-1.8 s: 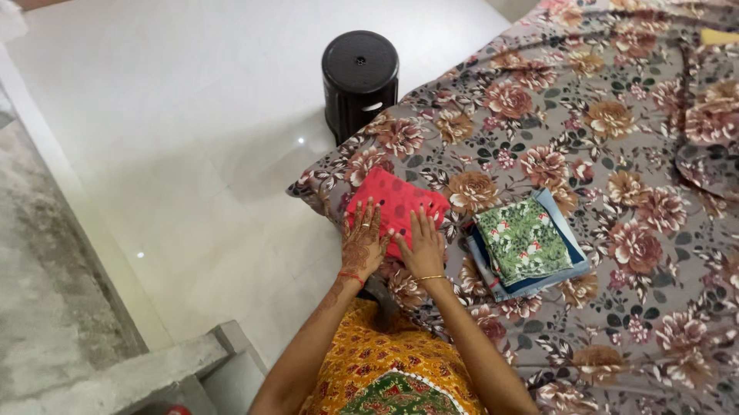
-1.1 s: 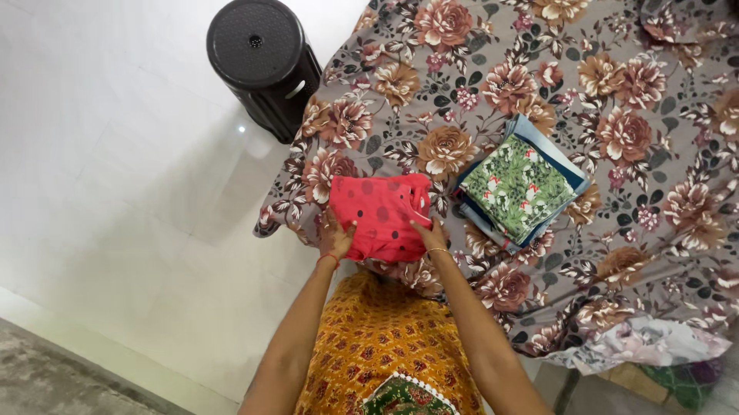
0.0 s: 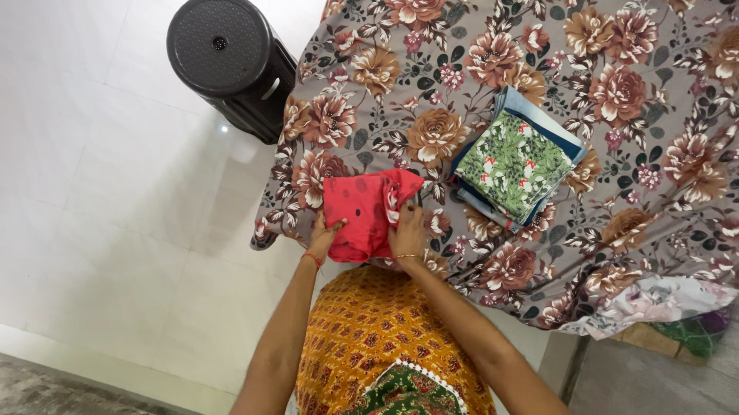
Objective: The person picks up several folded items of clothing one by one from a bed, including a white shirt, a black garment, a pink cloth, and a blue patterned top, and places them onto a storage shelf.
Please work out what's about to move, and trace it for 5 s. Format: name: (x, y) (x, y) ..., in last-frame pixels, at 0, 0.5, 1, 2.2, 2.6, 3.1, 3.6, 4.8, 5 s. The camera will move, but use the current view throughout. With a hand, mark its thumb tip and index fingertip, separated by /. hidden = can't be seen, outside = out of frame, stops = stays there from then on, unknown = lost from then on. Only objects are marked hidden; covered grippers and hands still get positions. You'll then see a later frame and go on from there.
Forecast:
red polka-dot garment: (367, 214) (367, 213) (376, 214) outside outside outside outside outside outside
left hand: (345, 222)/(330, 204) (340, 221)/(327, 204) (334, 217)/(321, 201) (658, 371)/(654, 324) outside outside outside outside outside
right hand: (391, 229)/(402, 207) (387, 220)/(406, 198) (413, 217)/(412, 202) outside outside outside outside outside outside

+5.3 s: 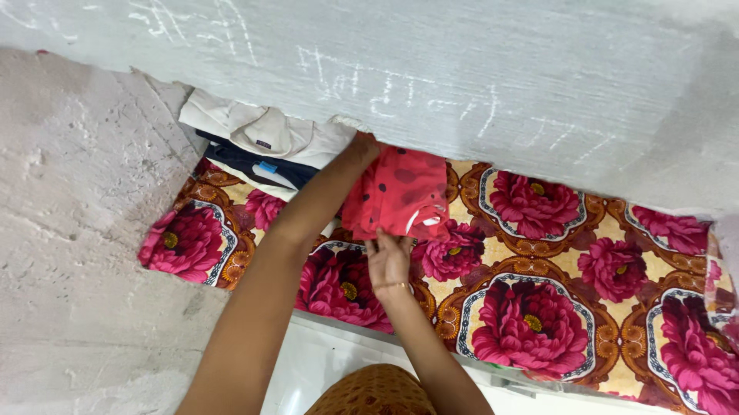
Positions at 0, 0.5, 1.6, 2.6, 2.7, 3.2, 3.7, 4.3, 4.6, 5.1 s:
left hand: (411, 122)/(405, 106) (433, 150)/(427, 133) (403, 151)/(397, 130) outside/(480, 394) outside outside outside outside outside outside
right hand: (379, 233)/(405, 215) (375, 227)/(376, 224) (388, 215)/(410, 189) outside outside outside outside outside outside outside

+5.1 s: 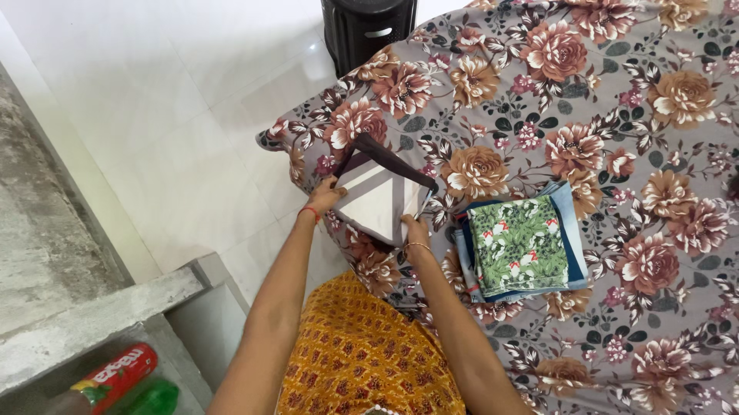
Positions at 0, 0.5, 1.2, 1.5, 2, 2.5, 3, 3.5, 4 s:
grey and white striped garment: (379, 199) (356, 221) outside outside outside outside outside outside outside
left hand: (347, 191)/(342, 183) (313, 234)/(300, 201) outside outside outside outside outside outside outside
right hand: (403, 216)/(408, 213) (390, 233)/(394, 212) (151, 393)/(137, 365) outside outside outside outside outside outside

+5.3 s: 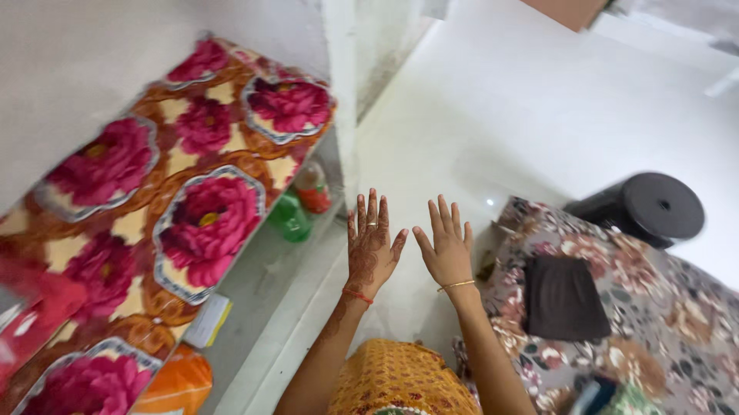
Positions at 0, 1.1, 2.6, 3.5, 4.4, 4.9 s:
green floral garment: (633, 402) (633, 402) outside (621, 409) (410, 249) (171, 270)
left hand: (406, 232)/(382, 196) outside (638, 387)/(608, 377) (627, 363)/(622, 373) (363, 237)/(376, 232) (72, 324)/(105, 298)
right hand: (416, 230)/(433, 201) outside outside outside (457, 227)/(439, 232) (175, 226)/(172, 234)

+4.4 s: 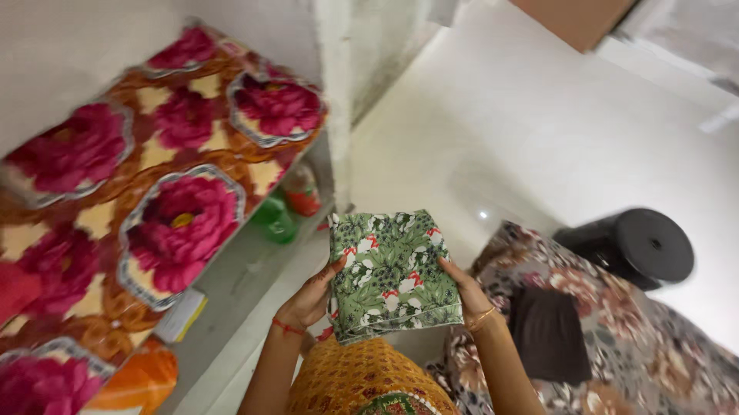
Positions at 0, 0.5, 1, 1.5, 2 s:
green floral garment: (393, 273) (96, 284) outside outside outside
left hand: (342, 260)/(358, 253) (14, 326)/(59, 296) outside outside outside
right hand: (443, 259)/(425, 260) (142, 229)/(140, 234) outside outside outside

